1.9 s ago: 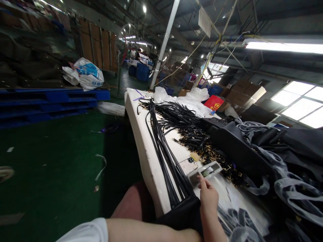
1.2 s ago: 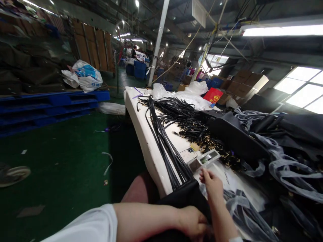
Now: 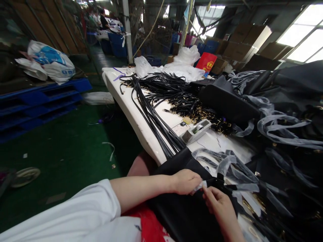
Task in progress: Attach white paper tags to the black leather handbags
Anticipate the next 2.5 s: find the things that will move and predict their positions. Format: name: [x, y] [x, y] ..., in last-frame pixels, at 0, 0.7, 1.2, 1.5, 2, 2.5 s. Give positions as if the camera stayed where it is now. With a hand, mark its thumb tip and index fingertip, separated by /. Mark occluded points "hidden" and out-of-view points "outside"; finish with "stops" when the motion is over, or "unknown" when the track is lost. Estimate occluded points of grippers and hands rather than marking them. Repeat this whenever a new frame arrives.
black leather handbag: [187, 202] [177, 165] [181, 198] [185, 204] [182, 200] [187, 168]
white paper tag: [200, 186] [203, 186] [205, 186] [206, 185] [203, 180] [192, 182]
left hand: [201, 181]/[198, 193] [195, 187]/[201, 178] [201, 188]/[206, 181] [201, 188]/[207, 180] [202, 180]/[200, 183] [200, 185]/[196, 188]

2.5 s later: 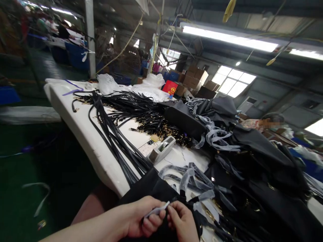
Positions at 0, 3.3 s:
black leather handbag: [151, 195] [149, 236]
white paper tag: [157, 210] [168, 213]
left hand: [165, 211]/[161, 216] [143, 166]/[137, 174]
right hand: [167, 205]/[165, 214] outside/[197, 232]

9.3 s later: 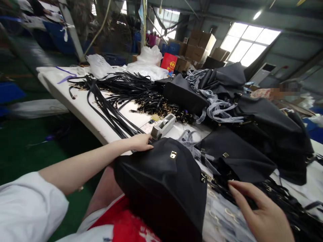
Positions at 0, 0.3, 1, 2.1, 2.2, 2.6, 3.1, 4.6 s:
black leather handbag: [164, 185] [170, 176] [165, 194] [164, 203] [163, 204] [167, 201] [166, 200] [164, 198]
black leather tag with thin strap: hidden hidden hidden [201, 176] [201, 176] [201, 176] [203, 178] [189, 162]
left hand: [158, 148]/[156, 143] [169, 187]/[177, 175] [164, 181]/[172, 167] [179, 203]/[189, 169] [179, 201]/[186, 177] [180, 176]/[181, 173] [179, 170]/[178, 172] [182, 157]/[182, 161]

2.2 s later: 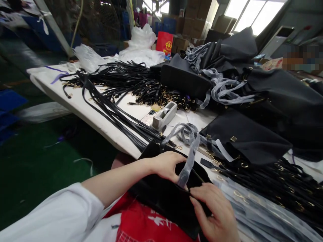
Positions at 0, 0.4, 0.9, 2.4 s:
black leather handbag: [169, 194] [173, 189] [173, 187] [170, 188]
black leather tag with thin strap: [207, 163] [207, 163] [209, 164] [194, 150]
left hand: [185, 189]/[192, 165] [185, 164]/[187, 161] [184, 158]/[183, 161] [185, 146]/[186, 150]
right hand: [195, 201]/[191, 197] [214, 200]/[210, 199] [231, 174]/[227, 168] [199, 156]/[198, 158]

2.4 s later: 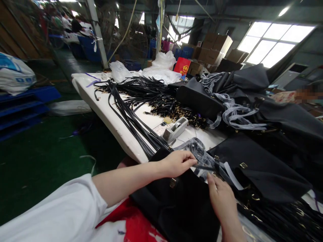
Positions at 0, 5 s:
black leather handbag: [177, 202] [169, 179]
black leather tag with thin strap: [203, 167] [207, 190]
left hand: [196, 162]/[195, 165] [206, 203]/[207, 185]

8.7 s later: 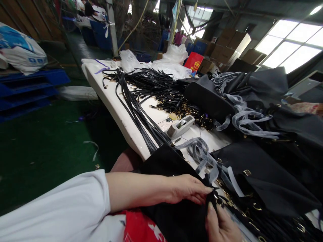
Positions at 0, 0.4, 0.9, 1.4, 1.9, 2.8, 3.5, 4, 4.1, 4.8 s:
black leather handbag: [174, 205] [172, 208] [170, 201] [167, 200] [167, 202] [167, 201] [170, 200] [170, 202] [170, 203] [174, 203]
black leather tag with thin strap: [210, 199] [207, 202] [203, 195] [201, 193] [202, 183] [208, 188] [208, 180] [207, 180] [206, 180] [207, 184]
left hand: [214, 193]/[210, 198] [213, 198]/[209, 196] [208, 174]/[213, 188] [202, 193]/[198, 187] [194, 195]/[195, 193] [203, 190]/[207, 187] [205, 186]/[206, 184] [202, 191]/[204, 191] [201, 189]/[203, 191] [199, 198]/[203, 197]
right hand: [206, 207]/[203, 200] [202, 207]/[196, 206] [197, 208]/[191, 207] [194, 200]/[197, 217] [200, 192]/[203, 188] [210, 194]/[213, 194] [213, 192]/[215, 189] [209, 191]/[213, 184] [208, 191]/[211, 184] [216, 189]/[214, 190]

